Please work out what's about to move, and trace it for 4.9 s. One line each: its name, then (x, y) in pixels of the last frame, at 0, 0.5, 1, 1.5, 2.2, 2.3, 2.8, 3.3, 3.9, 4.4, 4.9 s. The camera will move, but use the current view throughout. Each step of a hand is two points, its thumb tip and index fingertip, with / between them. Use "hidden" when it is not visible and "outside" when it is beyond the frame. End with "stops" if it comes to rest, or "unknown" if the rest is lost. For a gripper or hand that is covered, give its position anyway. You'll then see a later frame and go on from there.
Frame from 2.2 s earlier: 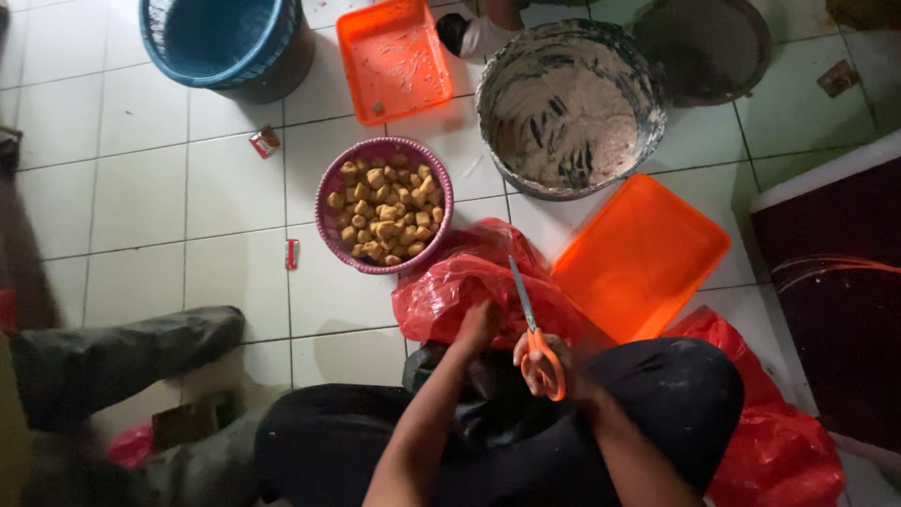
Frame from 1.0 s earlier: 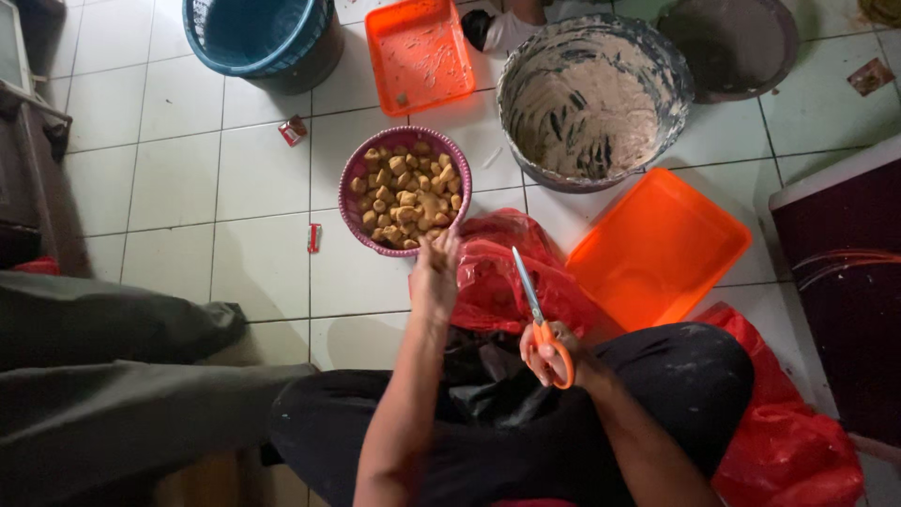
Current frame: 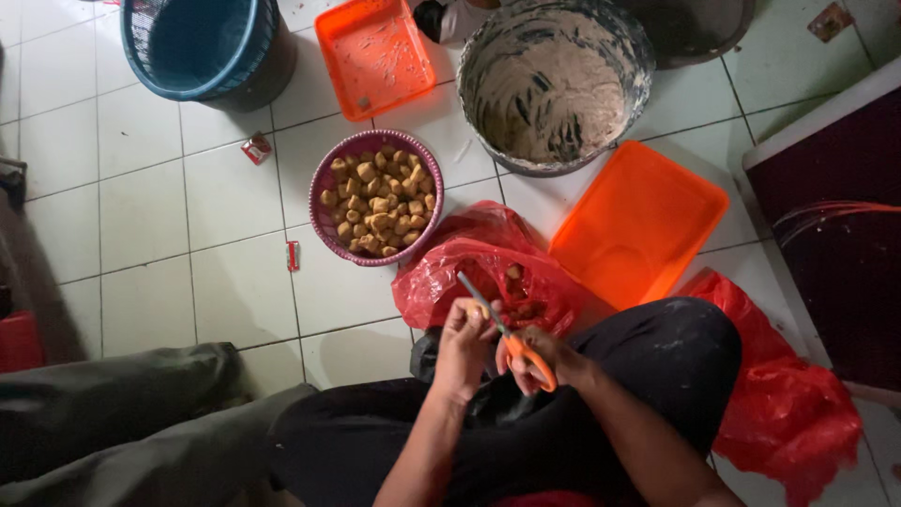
orange-handled scissors: (508, 335) (546, 308) (544, 315) (533, 310) (515, 320) (515, 324) (515, 330) (538, 287) (546, 285) (515, 329) (516, 328)
fried tofu puff: hidden hidden hidden hidden (446, 257) (446, 258) (486, 297) hidden hidden hidden hidden
fried tofu puff: hidden hidden hidden hidden hidden hidden hidden hidden (510, 297) (454, 264) (475, 290)
left hand: (474, 309)/(474, 313) (478, 311)/(489, 309) (491, 294)/(489, 292) (479, 294)/(475, 291) (436, 262)/(450, 265) (435, 262)/(450, 265) (487, 305)/(492, 305) (474, 257)/(486, 246) (495, 301)/(505, 296) (445, 271)/(455, 262) (476, 297)/(478, 295)
right hand: (516, 362)/(505, 370) (550, 329)/(532, 341) (548, 336)/(534, 352) (536, 327)/(524, 343) (542, 341)/(508, 363) (549, 347)/(511, 369) (546, 353)/(512, 376) (517, 308)/(517, 312) (517, 307)/(516, 290) (551, 343)/(499, 364) (522, 356)/(512, 359)

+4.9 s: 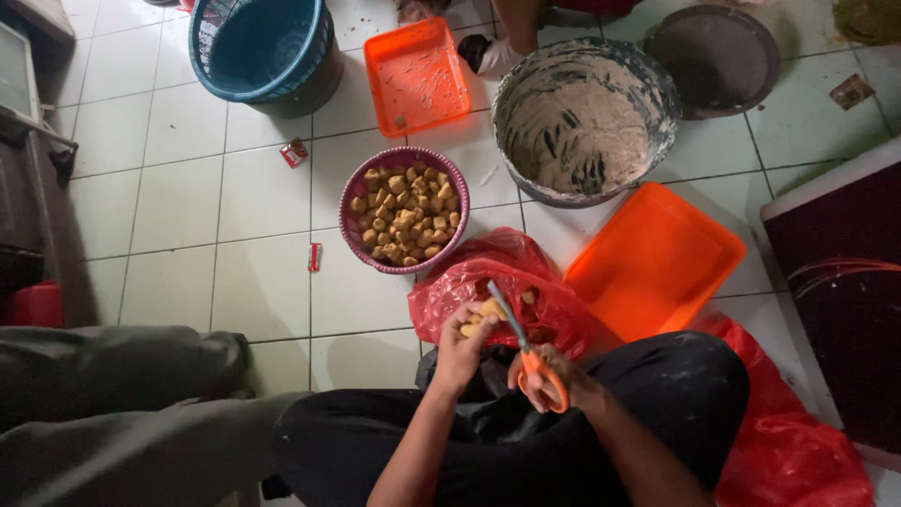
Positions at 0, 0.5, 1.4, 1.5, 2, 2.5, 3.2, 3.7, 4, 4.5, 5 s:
orange-handled scissors: (527, 351) (549, 318) (526, 353) (527, 353) (546, 328) (550, 317) (532, 347) (581, 318) (586, 333) (576, 333) (547, 316)
fried tofu puff: (469, 330) (512, 314) (469, 286) (476, 287) (437, 232) hidden hidden hidden hidden hidden hidden
left hand: (490, 316)/(493, 313) (517, 315)/(522, 289) (456, 289)/(473, 283) (464, 293)/(479, 291) (457, 261)/(466, 250) (518, 312)/(525, 309) (505, 316)/(512, 317) (473, 297)/(485, 293) (516, 318)/(515, 307) (526, 336)/(518, 315) (504, 292)/(506, 280)
right hand: (531, 378)/(520, 382) (526, 337)/(525, 337) (562, 371)/(514, 398) (564, 370)/(517, 398) (539, 348)/(531, 359) (536, 335)/(529, 337) (559, 370)/(515, 386) (589, 342)/(546, 348) (592, 362)/(553, 366) (578, 359)/(551, 365) (547, 337)/(528, 346)

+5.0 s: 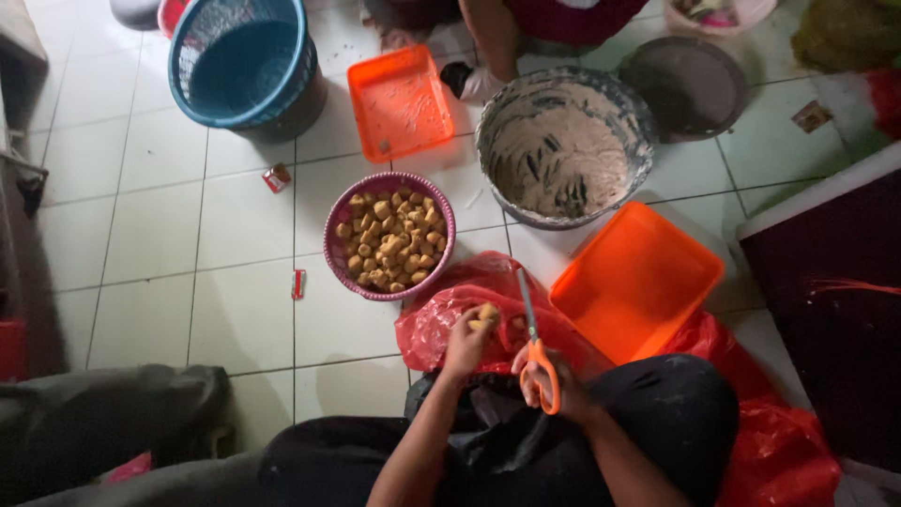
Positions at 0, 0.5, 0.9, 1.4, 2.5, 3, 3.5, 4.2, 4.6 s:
orange-handled scissors: (535, 339) (517, 371) (519, 377) (517, 364) (522, 363) (515, 374) (519, 382) (511, 386) (511, 387)
fried tofu puff: (487, 313) (460, 294) (472, 305) (474, 325) hidden hidden hidden hidden hidden
fried tofu puff: hidden hidden (448, 321) (456, 339) (461, 296) (464, 307) (473, 322) hidden hidden
left hand: (491, 315)/(493, 303) (452, 299)/(460, 278) (465, 311)/(470, 297) (464, 323)/(470, 314) (455, 306)/(461, 306) (456, 311)/(462, 314) (469, 330)/(474, 329) (440, 332)/(451, 324) (434, 329)/(446, 323)
right hand: (536, 361)/(517, 370) (559, 395)/(508, 416) (558, 404)/(508, 421) (515, 396)/(508, 399) (535, 384)/(506, 395) (545, 397)/(502, 420) (552, 407)/(509, 429) (553, 405)/(503, 432) (549, 411)/(502, 431)

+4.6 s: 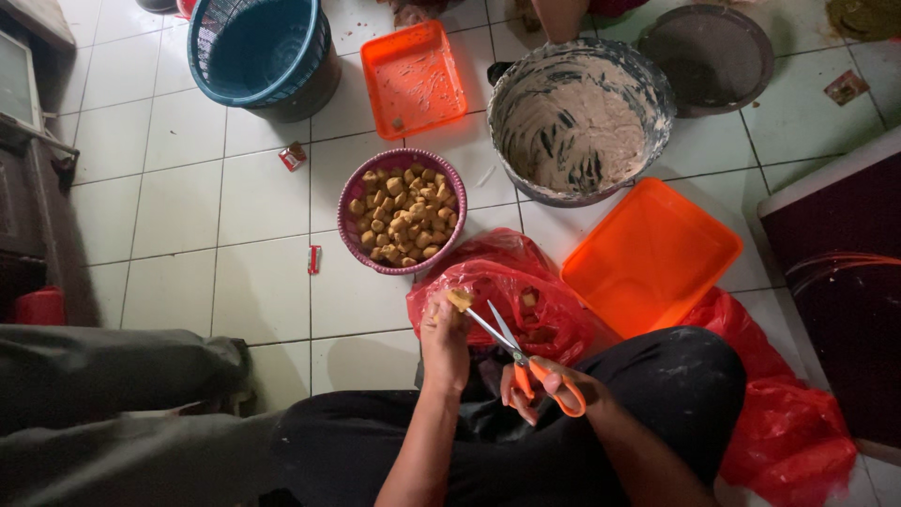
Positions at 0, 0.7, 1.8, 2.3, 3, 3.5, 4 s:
orange-handled scissors: (520, 358) (520, 351) (517, 357) (577, 315) (572, 336) (559, 329) (560, 312)
fried tofu puff: (459, 299) (487, 315) hidden hidden hidden hidden hidden
fried tofu puff: hidden (469, 334) (484, 313) hidden hidden hidden hidden
left hand: (444, 301)/(456, 297) (480, 317)/(483, 324) (483, 310)/(486, 298) (492, 315)/(500, 307) (503, 300)/(491, 289) (506, 316)/(499, 291) (517, 313)/(524, 301)
right hand: (556, 381)/(510, 400) (519, 381)/(513, 385) (526, 381)/(508, 385) (574, 336)/(545, 344) (572, 357)/(550, 369) (555, 347)/(538, 362) (534, 328)/(538, 336)

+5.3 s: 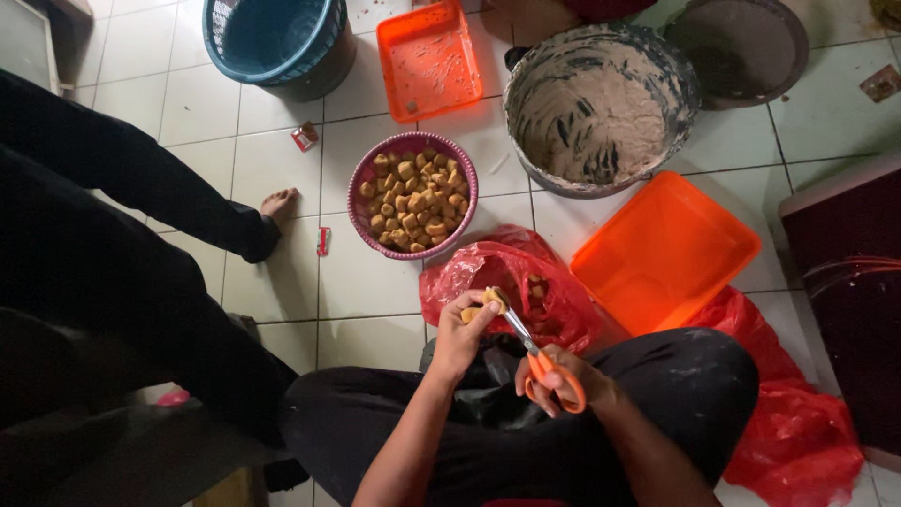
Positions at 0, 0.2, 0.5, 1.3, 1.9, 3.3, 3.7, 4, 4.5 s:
orange-handled scissors: (531, 346) (559, 317) (559, 306) (528, 341) (528, 340) (533, 338) (556, 319) (594, 305) (598, 328)
fried tofu puff: (470, 314) (470, 307) (471, 297) (471, 273) (502, 304) hidden hidden hidden hidden
fried tofu puff: hidden hidden hidden hidden hidden (505, 296) (464, 263) hidden hidden
left hand: (495, 307)/(498, 307) (482, 284)/(485, 296) (506, 278)/(520, 266) (462, 273)/(478, 271) (503, 304)/(509, 300) (502, 298)/(504, 295) (461, 264)/(457, 258) (491, 288)/(502, 290) (536, 313)/(534, 310)
right hand: (551, 373)/(523, 389) (560, 341)/(536, 350) (535, 326)/(538, 326) (548, 366)/(514, 378) (531, 361)/(517, 370) (552, 367)/(520, 383) (545, 340)/(540, 345) (584, 319)/(562, 331) (580, 345)/(565, 354)

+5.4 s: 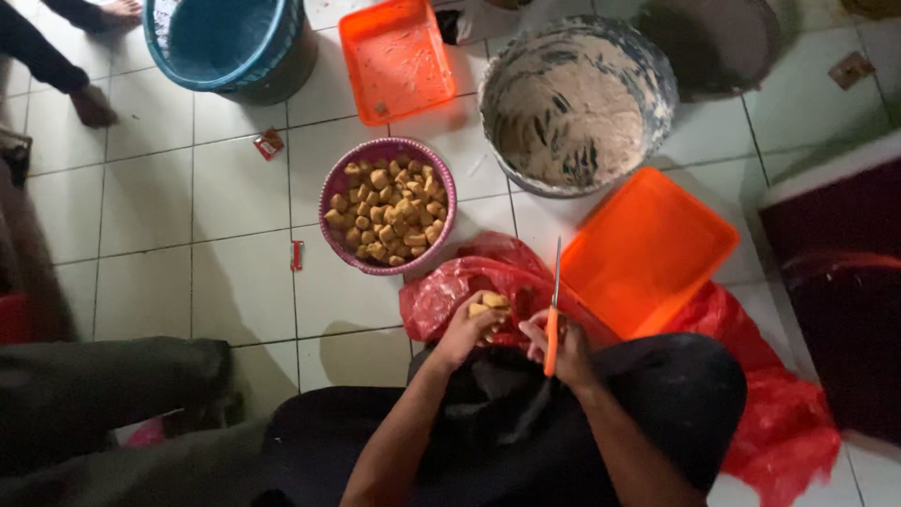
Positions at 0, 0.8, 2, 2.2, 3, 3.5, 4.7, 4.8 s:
orange-handled scissors: (553, 308) (564, 300) (521, 345) (530, 332) (515, 362) (532, 326) (529, 333) (522, 347)
fried tofu puff: (494, 300) (522, 320) (477, 306) (416, 232) hidden hidden hidden hidden
fried tofu puff: (479, 310) (483, 327) (461, 314) (410, 264) (457, 296) (412, 243) hidden hidden
fried tofu puff: hidden (469, 339) (453, 331) (408, 285) (437, 320) hidden (480, 295) (463, 285)
left hand: (504, 310)/(506, 305) (494, 335)/(504, 322) (468, 308)/(478, 307) (425, 261)/(434, 258) (455, 305)/(468, 298) (433, 259)/(451, 256) (473, 295)/(482, 296) (451, 284)/(462, 288)
right hand: (525, 327)/(530, 330) (533, 323)/(534, 317) (522, 377)/(513, 381) (530, 358)/(519, 365) (547, 388)/(514, 406) (520, 348)/(519, 354) (546, 357)/(511, 364) (551, 375)/(509, 390)

